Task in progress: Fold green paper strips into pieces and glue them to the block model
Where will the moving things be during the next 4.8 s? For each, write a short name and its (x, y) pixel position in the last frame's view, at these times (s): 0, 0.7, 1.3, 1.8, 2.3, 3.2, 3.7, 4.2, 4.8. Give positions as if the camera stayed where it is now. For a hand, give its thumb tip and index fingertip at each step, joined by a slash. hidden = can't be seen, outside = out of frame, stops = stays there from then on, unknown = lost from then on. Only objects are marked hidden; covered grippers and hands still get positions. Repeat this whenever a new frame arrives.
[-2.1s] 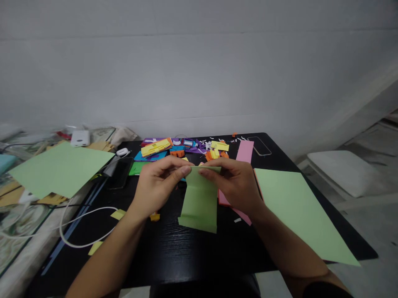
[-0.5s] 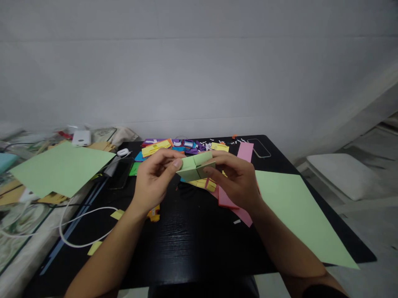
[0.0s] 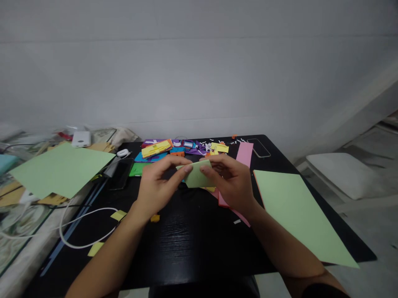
folded light green paper strip: (197, 175) (203, 208) (203, 208) (201, 203) (199, 203) (204, 205) (206, 207) (211, 216) (203, 192)
left hand: (190, 167)/(191, 166) (201, 195)/(200, 201) (200, 199)/(200, 203) (197, 198)/(198, 195) (194, 196)/(195, 193) (201, 201)/(199, 194) (195, 201)/(199, 192) (204, 216)/(210, 214) (197, 200)/(200, 196)
right hand: (200, 168)/(201, 162) (198, 203)/(206, 205) (201, 212)/(203, 204) (204, 212)/(203, 190) (203, 221)/(206, 209) (206, 205)/(210, 196) (210, 199)/(211, 194) (208, 199)/(207, 195) (207, 212)/(207, 194)

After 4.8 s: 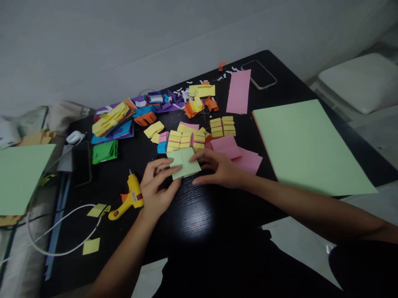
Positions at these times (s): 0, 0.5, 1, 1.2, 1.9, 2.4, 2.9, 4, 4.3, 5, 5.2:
folded light green paper strip: (184, 163) (185, 163) (186, 165) (187, 167) (190, 176) (187, 171) (189, 172) (192, 179) stops
left hand: (180, 174)/(181, 168) (184, 176)/(183, 168) (189, 180)/(185, 167) (186, 177)/(185, 170) (184, 174)/(179, 185) (182, 170)/(176, 179) (182, 169)/(174, 181) (185, 173)/(184, 167) (185, 174)/(185, 171) stops
right hand: (193, 187)/(191, 164) (193, 176)/(193, 167) (193, 183)/(190, 158) (193, 185)/(188, 158) (194, 168)/(196, 166) (193, 168)/(198, 171) (192, 169)/(202, 170) (194, 171)/(192, 165) (193, 172)/(195, 167) (191, 180)/(194, 172) (191, 182)/(195, 174)

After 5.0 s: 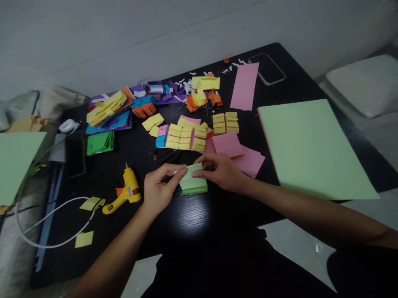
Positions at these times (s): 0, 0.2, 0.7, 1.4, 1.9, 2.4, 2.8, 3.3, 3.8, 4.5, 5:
folded light green paper strip: (192, 179) (191, 178) (192, 180) (193, 171) (193, 174) (190, 169) (195, 163) (193, 171) (191, 170) (186, 170) (187, 178)
left hand: (185, 170)/(185, 167) (183, 170)/(183, 167) (191, 176)/(188, 167) (186, 171)/(184, 160) (187, 172)/(182, 163) (182, 168)/(181, 166) (180, 175)/(187, 164) (184, 169)/(185, 165) (181, 169)/(187, 168) (191, 176)/(187, 162) (190, 174)/(189, 169)
right hand: (190, 177)/(193, 168) (190, 178)/(194, 170) (191, 179)/(194, 171) (194, 172)/(196, 162) (194, 174)/(197, 159) (195, 169)/(199, 150) (198, 168)/(193, 166) (192, 174)/(191, 158) (198, 163)/(191, 163) (193, 174)/(191, 157) (192, 176)/(191, 167)

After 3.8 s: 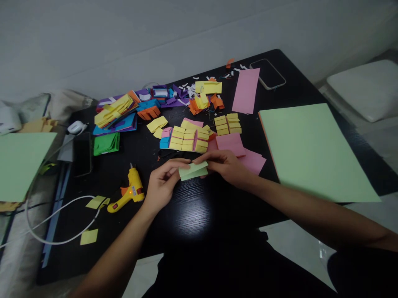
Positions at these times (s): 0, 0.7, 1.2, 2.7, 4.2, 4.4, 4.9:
folded light green paper strip: (193, 171) (189, 170) (190, 178) (186, 188) (188, 188) (189, 187) (193, 189)
left hand: (184, 169)/(189, 169) (194, 176)/(190, 163) (193, 175)/(192, 169) (194, 179)/(191, 182) (196, 179)/(193, 181) (193, 177)/(193, 179) (190, 179)/(188, 178)
right hand: (200, 164)/(194, 164) (195, 175)/(193, 158) (195, 176)/(194, 167) (195, 184)/(194, 180) (194, 182)/(198, 182) (194, 180)/(199, 181) (197, 180)/(201, 182)

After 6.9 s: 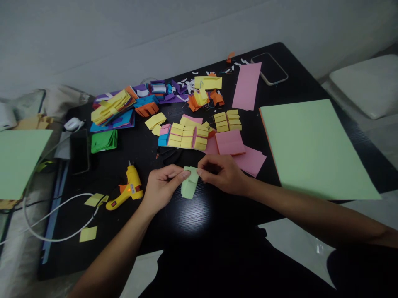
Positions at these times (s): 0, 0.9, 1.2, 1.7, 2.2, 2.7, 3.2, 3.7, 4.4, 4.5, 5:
folded light green paper strip: (190, 182) (189, 167) (195, 172) (195, 179) (195, 176) (197, 176) (194, 179) (191, 172) stops
left hand: (190, 172)/(190, 176) (190, 170)/(188, 167) (195, 177)/(193, 173) (192, 175)/(185, 163) (190, 173)/(189, 175) (190, 172)/(190, 175) (192, 174)/(191, 169) (183, 164)/(182, 165) (184, 166)/(186, 163) (183, 166)/(186, 163) (187, 167)/(187, 166)
right hand: (197, 172)/(200, 174) (195, 167)/(200, 162) (193, 171)/(192, 170) (191, 178)/(194, 175) (193, 172)/(195, 168) (193, 170)/(194, 167) (191, 175)/(195, 179) (193, 177)/(192, 175) (192, 172)/(193, 169) stops

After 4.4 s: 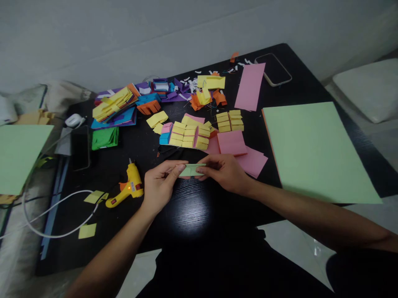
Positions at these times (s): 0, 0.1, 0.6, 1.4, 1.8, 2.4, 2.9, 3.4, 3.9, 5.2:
left hand: (185, 166)/(187, 162) (185, 165)/(187, 163) (188, 166)/(188, 166) (194, 175)/(190, 159) (192, 173)/(192, 158) (192, 173)/(185, 177) (185, 165)/(179, 167) (191, 171)/(186, 160) (186, 170)/(185, 159) (186, 171)/(179, 152)
right hand: (193, 171)/(194, 168) (193, 172)/(194, 168) (194, 171)/(195, 169) (195, 173)/(192, 158) (194, 179)/(191, 160) (193, 174)/(191, 161) (204, 168)/(198, 152) (199, 161)/(198, 152) (200, 166)/(200, 157) (200, 163)/(204, 160)

